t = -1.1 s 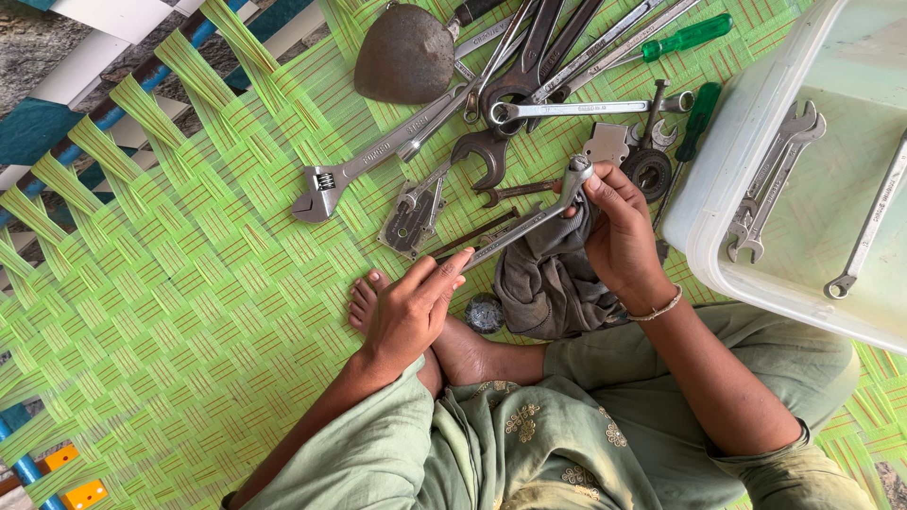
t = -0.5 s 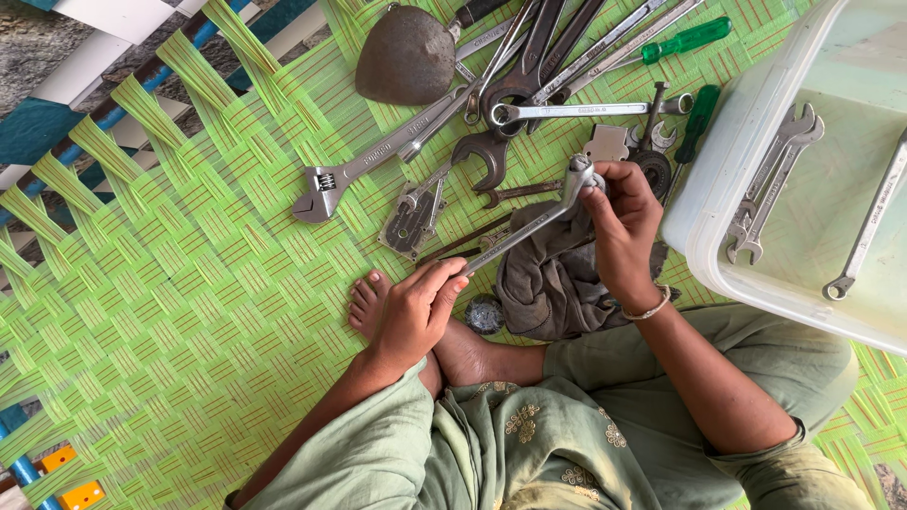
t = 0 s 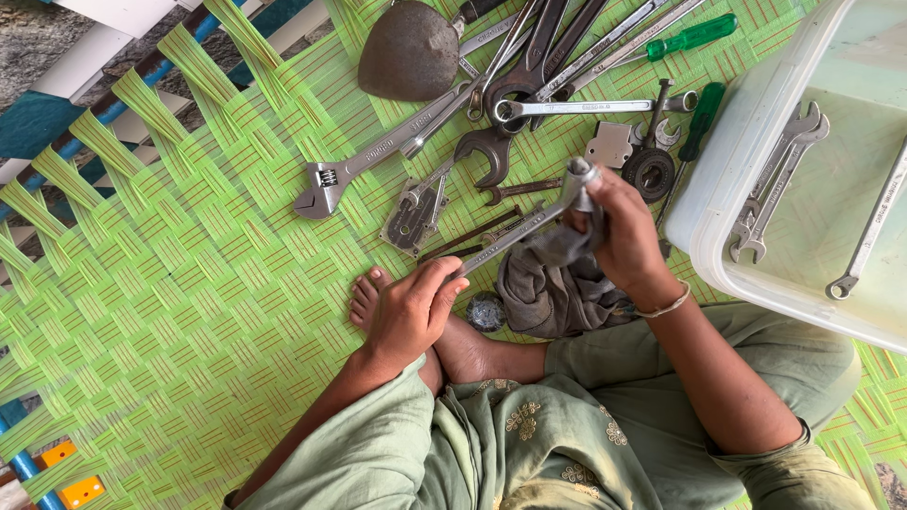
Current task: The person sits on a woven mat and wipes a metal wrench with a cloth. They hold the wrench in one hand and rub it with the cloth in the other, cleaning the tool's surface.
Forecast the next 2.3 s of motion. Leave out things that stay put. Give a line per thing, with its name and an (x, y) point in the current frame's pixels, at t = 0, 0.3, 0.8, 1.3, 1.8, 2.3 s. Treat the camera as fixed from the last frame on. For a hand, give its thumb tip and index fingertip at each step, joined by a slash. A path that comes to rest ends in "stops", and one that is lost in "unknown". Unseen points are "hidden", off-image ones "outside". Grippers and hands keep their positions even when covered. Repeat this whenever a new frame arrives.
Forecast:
silver ring wrench: (507, 241) (496, 239) (499, 244) (499, 236) (488, 256) (492, 242)
right hand: (593, 180)/(585, 185) (567, 188)/(582, 168) (572, 189)/(570, 176) (606, 172)/(581, 180) (510, 254)/(487, 216) (556, 201)/(531, 173)

